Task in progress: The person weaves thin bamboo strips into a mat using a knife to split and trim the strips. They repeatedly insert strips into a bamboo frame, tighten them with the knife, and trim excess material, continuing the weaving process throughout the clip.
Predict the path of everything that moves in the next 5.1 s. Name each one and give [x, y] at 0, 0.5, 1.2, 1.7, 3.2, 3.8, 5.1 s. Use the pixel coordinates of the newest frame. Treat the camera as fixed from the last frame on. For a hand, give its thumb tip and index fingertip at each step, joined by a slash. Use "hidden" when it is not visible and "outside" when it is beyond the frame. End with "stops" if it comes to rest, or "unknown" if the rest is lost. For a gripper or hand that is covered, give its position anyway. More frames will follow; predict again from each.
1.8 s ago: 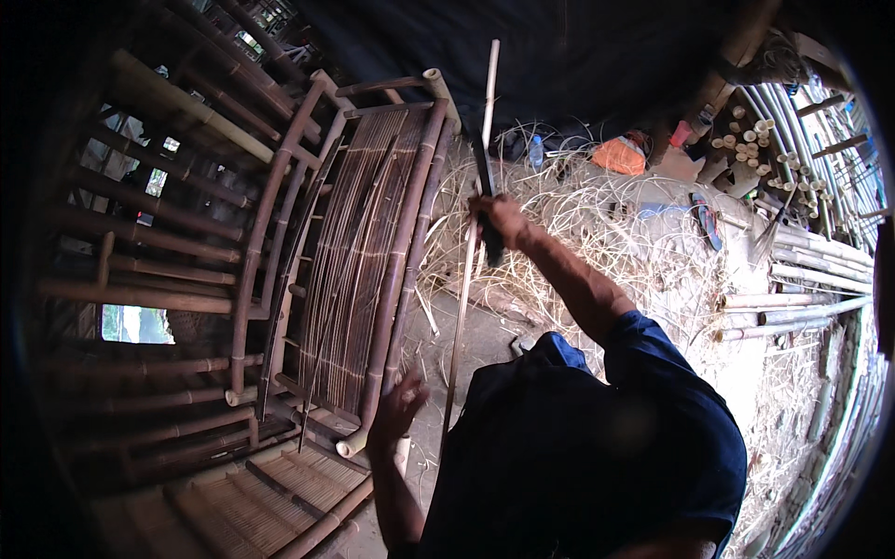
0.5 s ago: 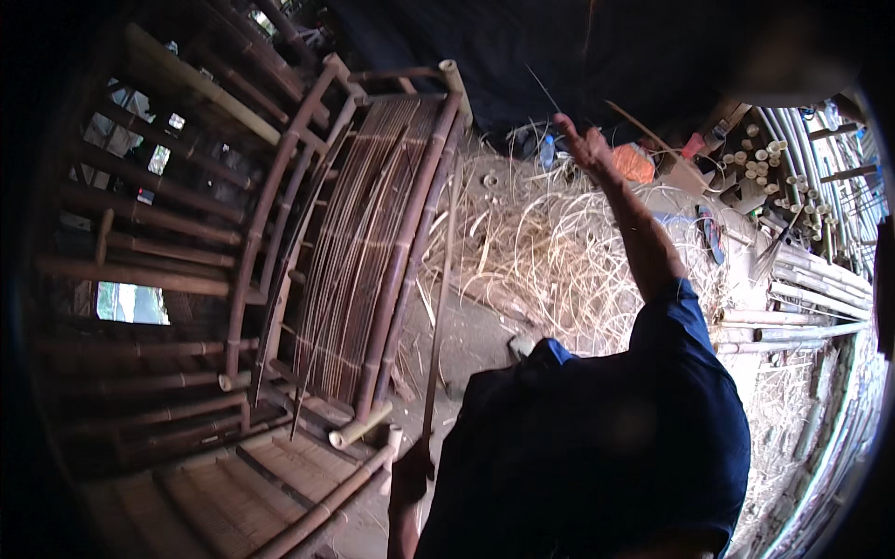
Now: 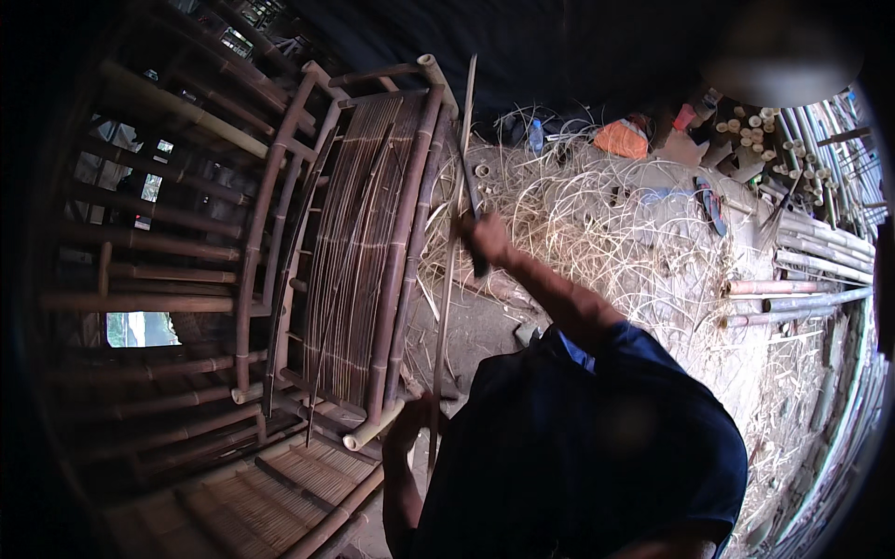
long-bladed knife: [471, 207] [454, 304] [533, 142] [427, 228] [450, 300] [339, 248] [374, 205]
long thin bamboo strip: [449, 266] [434, 278] [491, 246] [425, 250] [214, 475] [325, 330] [307, 287]
left hand: [430, 384]/[445, 397] [447, 333]/[447, 334] [435, 451]/[434, 432] [428, 302]/[424, 287] [214, 476]/[219, 447] [324, 344]/[327, 335] [290, 337]/[299, 351]
right hand: [458, 235]/[460, 234] [465, 312]/[484, 296] [520, 139]/[519, 154] [431, 250]/[463, 239] [462, 322]/[454, 323] [328, 262]/[334, 269] [375, 216]/[387, 220]

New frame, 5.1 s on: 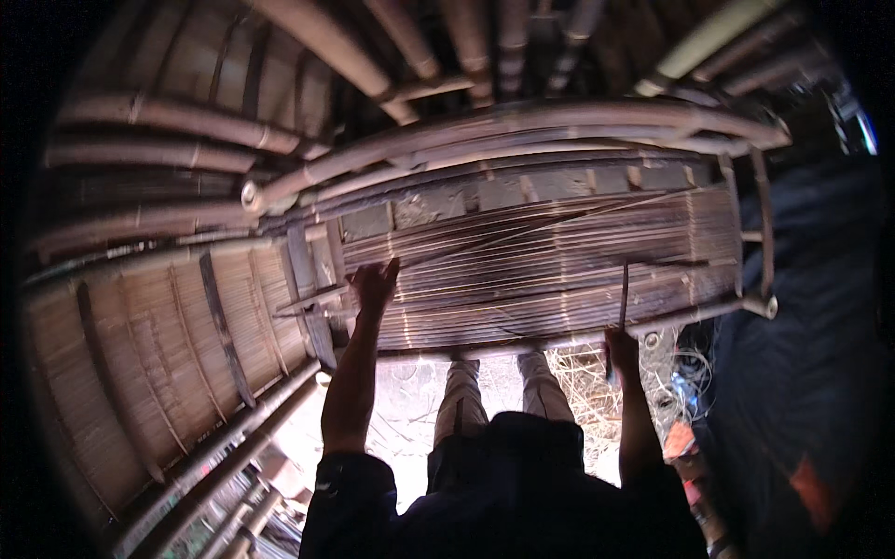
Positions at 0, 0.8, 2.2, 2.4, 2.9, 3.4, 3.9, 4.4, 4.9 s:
long-bladed knife: [621, 319] [578, 438] [539, 422] [580, 416] [612, 480] [553, 502] [532, 545] [516, 542] [665, 529]
long thin bamboo strip: [482, 240] [458, 217] hidden hidden hidden hidden hidden hidden hidden
long thin bamboo strip: [517, 286] [517, 286] [516, 331] [566, 360] [587, 458] [566, 479] [509, 496] [554, 509] [567, 535]
left hand: [396, 260]/[383, 272] [416, 222]/[415, 220] [463, 345]/[451, 342] [459, 381]/[452, 373] [439, 467]/[437, 460] [453, 474]/[459, 454] [453, 517]/[468, 505] [535, 549]/[551, 528] [479, 555]/[493, 544]
right hand: [608, 328]/[604, 346] [565, 446]/[567, 459] [526, 426]/[530, 435] [570, 412]/[559, 414] [599, 480]/[587, 471] [530, 505]/[521, 498] outside/[531, 539] [510, 555]/[534, 534] [652, 545]/[648, 518]

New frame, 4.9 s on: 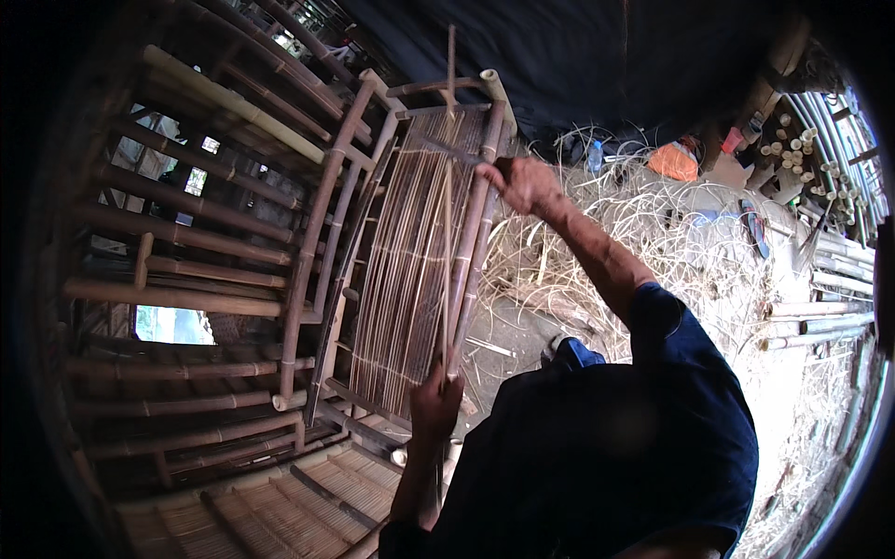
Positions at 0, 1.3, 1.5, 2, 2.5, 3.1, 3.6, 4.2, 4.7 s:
long-bladed knife: [473, 158] [485, 175] [425, 304] [417, 241] [441, 150] [516, 35] [420, 317] [452, 163] [529, 67]
long thin bamboo strip: [447, 273] [414, 272] [405, 276] [398, 289] [418, 296] [462, 275] [404, 287] [439, 288] [479, 289]
left hand: [460, 381]/[449, 357] [433, 365]/[423, 358] [437, 315]/[408, 281] [427, 345]/[402, 309] [446, 434]/[414, 396] [449, 471]/[432, 446] [419, 317]/[411, 295] [454, 429]/[441, 397] [457, 459]/[441, 432]
right hand: [479, 167]/[506, 181] [481, 178]/[502, 189] [439, 322]/[460, 298] [425, 256]/[455, 256] [449, 175]/[483, 179] [515, 37]/[546, 61] [437, 332]/[444, 304] [463, 171]/[495, 166] [530, 67]/[564, 81]

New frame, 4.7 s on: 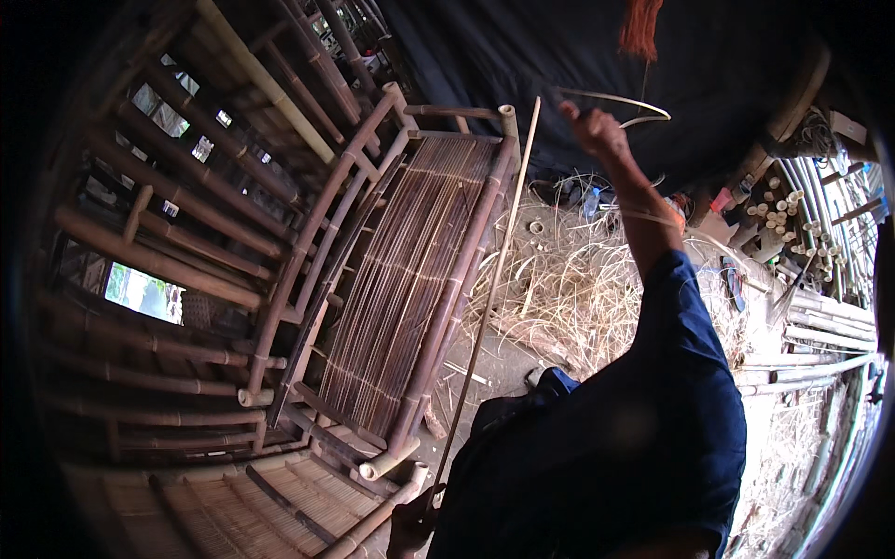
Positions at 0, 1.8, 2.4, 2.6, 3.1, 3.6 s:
long-bladed knife: [562, 106] hidden [499, 280] [502, 266] [456, 335] [442, 321]
long thin bamboo strip: [489, 300] [376, 394] [455, 342] [472, 321] [446, 307] [434, 324]
left hand: [448, 468]/[435, 439] [400, 375]/[395, 364] [480, 368]/[461, 348] [456, 381]/[435, 354] [464, 347]/[456, 330] [450, 389]/[444, 361]
right hand: [565, 106]/[589, 125] [617, 370]/[620, 384] [476, 295]/[485, 306] [480, 286]/[490, 297] [471, 335]/[486, 323] [462, 318]/[477, 305]

